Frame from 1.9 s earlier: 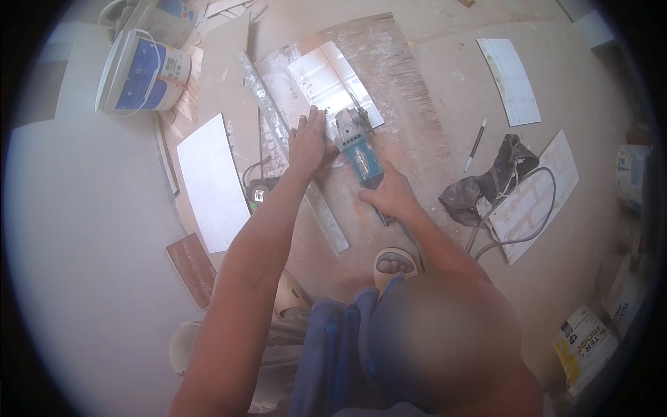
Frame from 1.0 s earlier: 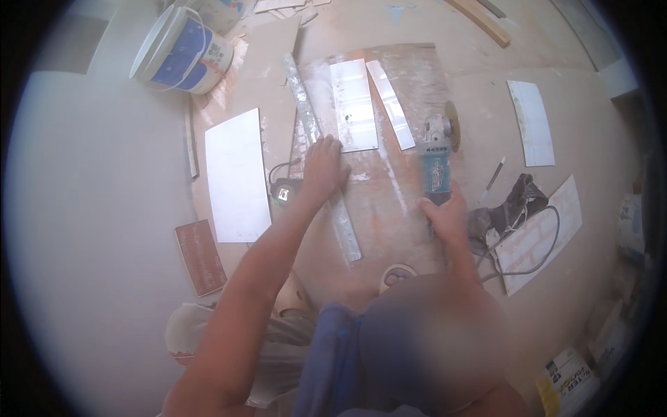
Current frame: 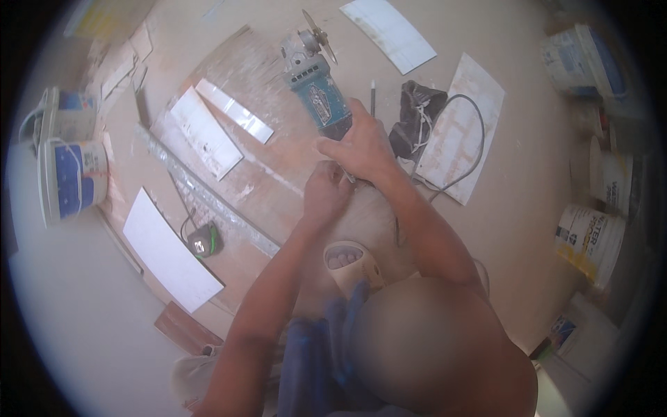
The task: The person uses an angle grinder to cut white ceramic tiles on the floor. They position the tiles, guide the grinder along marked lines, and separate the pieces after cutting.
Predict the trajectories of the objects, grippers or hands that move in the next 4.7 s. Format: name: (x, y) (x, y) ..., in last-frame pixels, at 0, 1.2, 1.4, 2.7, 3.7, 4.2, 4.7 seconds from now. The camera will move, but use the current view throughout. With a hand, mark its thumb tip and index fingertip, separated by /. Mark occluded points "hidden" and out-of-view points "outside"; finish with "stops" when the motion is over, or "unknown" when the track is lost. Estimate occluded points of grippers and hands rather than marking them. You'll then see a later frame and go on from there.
teal angle grinder: (317, 89) (528, 233) (526, 223) (403, 74) (263, 90) (197, 88) (196, 89)
small white tile with marked line: (389, 32) (389, 33) (348, 40) (241, 124) (214, 117) (206, 122) (206, 124)
left hand: (348, 175)/(341, 164) (379, 63)/(425, 37) (384, 57)/(397, 26) (205, 93)/(195, 107) (241, 169)/(210, 127) stops
right hand: (324, 145)/(346, 108) (499, 261)/(518, 249) (499, 252)/(518, 245) (389, 127)/(404, 100) (274, 143)/(280, 113) (204, 124)/(223, 97) (202, 126)/(223, 101)

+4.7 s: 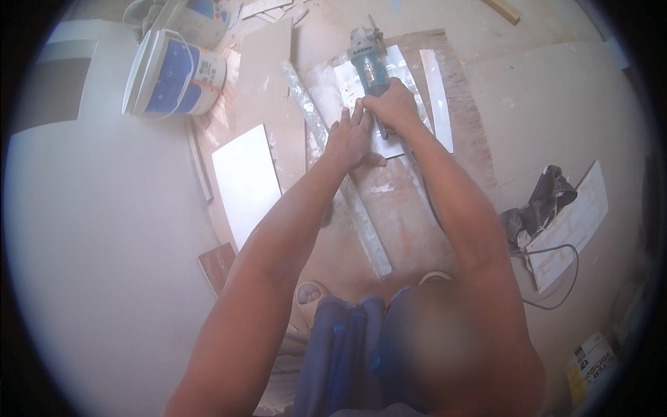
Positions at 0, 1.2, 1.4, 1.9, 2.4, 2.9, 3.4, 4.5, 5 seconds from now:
teal angle grinder: (370, 63) (369, 67) (369, 65) (369, 66) (369, 67) (370, 70) (371, 74) (376, 85) (378, 90)
right hand: (364, 102)/(389, 88) (366, 106)/(388, 91) (366, 104)/(389, 89) (365, 104)/(387, 91) (366, 104)/(388, 92) (363, 106)/(388, 95) (367, 110)/(390, 101) (373, 123)/(394, 111) (375, 130)/(397, 117)

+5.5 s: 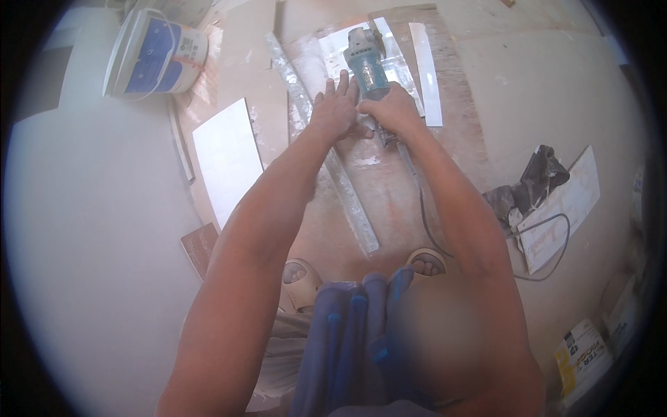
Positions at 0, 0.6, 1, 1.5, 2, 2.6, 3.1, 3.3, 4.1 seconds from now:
teal angle grinder: (368, 68) (370, 76) (373, 83) (376, 90) (378, 99) (381, 108) (381, 113) (383, 115) (388, 128)
right hand: (362, 109)/(384, 94) (365, 120)/(388, 103) (367, 127)/(391, 110) (369, 135)/(395, 116) (373, 142)/(397, 125) (375, 153)/(398, 131) (377, 160)/(397, 128) (379, 162)/(401, 125) (383, 172)/(406, 148)

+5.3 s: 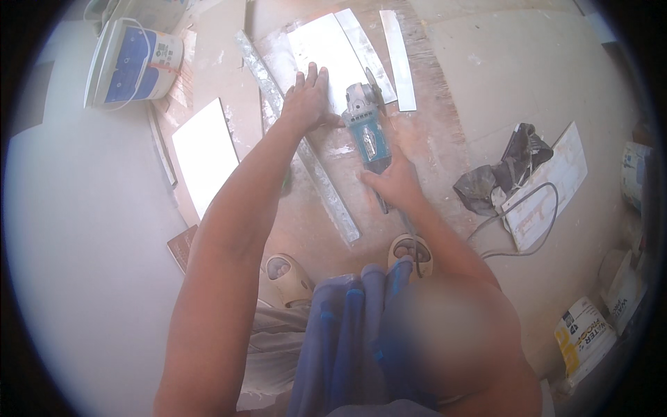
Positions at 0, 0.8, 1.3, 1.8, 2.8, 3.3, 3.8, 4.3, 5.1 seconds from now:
teal angle grinder: (367, 129) (435, 110) (426, 110) (430, 110) (498, 83) (500, 78) (510, 84) (521, 89) (500, 78)
small white tile: hidden hidden hidden hidden hidden hidden (155, 216) (203, 269) hidden
small white tile with marked line: (332, 66) (334, 68) (334, 68) (334, 68) (333, 58) (183, 128) (166, 221) (213, 269) (211, 268)
left hand: (337, 124)/(321, 68) (392, 167)/(378, 140) (429, 203)/(411, 180) (431, 199)/(416, 175) (359, 78)/(321, 77) (194, 136)/(177, 136) (172, 231)/(165, 235) (222, 282)/(212, 282) (214, 231)/(202, 228)
right hand: (363, 174)/(382, 147) (418, 155)/(440, 133) (414, 155)/(435, 134) (419, 149)/(441, 127) (483, 106)/(512, 105) (488, 100)/(515, 104) (496, 101)/(524, 107) (502, 97)/(534, 104) (488, 102)/(518, 103)

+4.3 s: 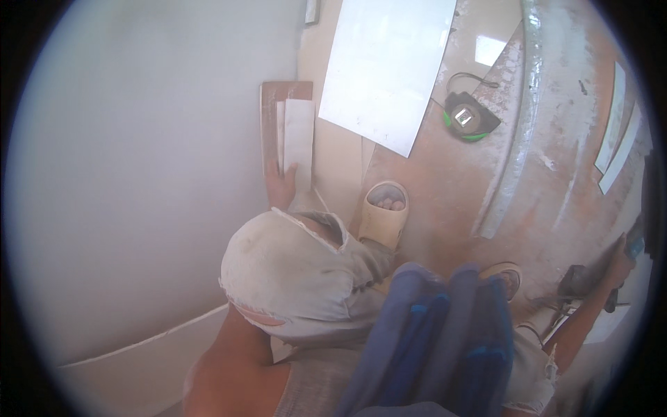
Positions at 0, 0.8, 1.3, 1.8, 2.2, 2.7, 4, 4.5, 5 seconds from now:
teal angle grinder: (635, 245) (639, 231) (638, 233) (634, 241) stops
narrow white tile strip: (623, 151) (623, 151) (623, 151) (623, 151) (623, 151) (623, 151) (616, 99) (617, 105) (604, 82)
narrow white tile strip: (614, 118) (614, 118) (614, 118) (614, 118) (614, 118) (614, 118) (606, 80) hidden hidden
large white tile with brown smears: (604, 325) (604, 325) (604, 325) (604, 325) (586, 311) (583, 321) hidden hidden hidden
left hand: (295, 163)/(281, 155) (334, 106)/(319, 93) (438, 94)/(432, 74) (422, 105)/(421, 85) (420, 104)/(421, 82) (416, 94)/(409, 72) (590, 112)/(580, 71) (585, 100)/(583, 85) (572, 86)/(553, 56)
right hand: (624, 233)/(630, 262) (621, 232)/(629, 254) (616, 230)/(631, 250) (608, 245)/(620, 260) (575, 330)/(572, 331) (586, 344)/(582, 335) unknown

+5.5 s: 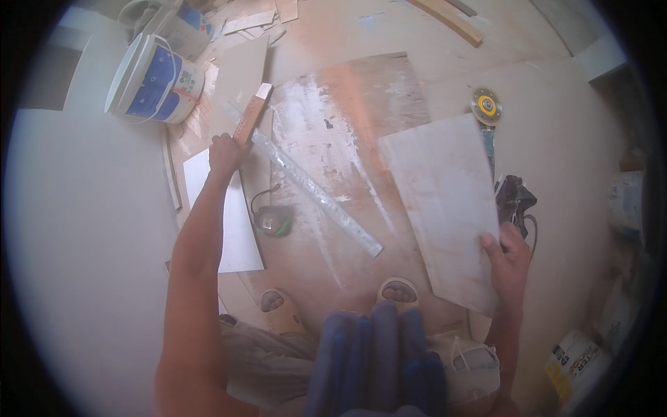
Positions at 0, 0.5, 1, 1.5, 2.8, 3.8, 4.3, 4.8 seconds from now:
teal angle grinder: (488, 139) (488, 139) (488, 139) (488, 139) (412, 149) (339, 127) (340, 99) (339, 79)
narrow white tile strip: (248, 121) (248, 135) stops
large white tile with brown smears: (448, 203) (402, 234) (436, 212) (371, 138) (369, 142) (369, 142) (378, 135) (374, 134)
long metal straightedge: (305, 182) (305, 182) (292, 190) stops
left hand: (250, 144)/(231, 139) (364, 218)/(360, 196) (324, 219)/(315, 211) (356, 220)/(337, 206) (405, 230)/(401, 202) (348, 202)/(346, 193) (353, 202)/(341, 170) (351, 221)/(347, 185)
right hand: (485, 239)/(489, 239) (440, 237)/(455, 234) (471, 213)/(481, 220) (396, 107)/(393, 115) (397, 186)/(404, 167) (329, 164)/(351, 148) (328, 138)/(350, 124) (328, 109)/(349, 100)

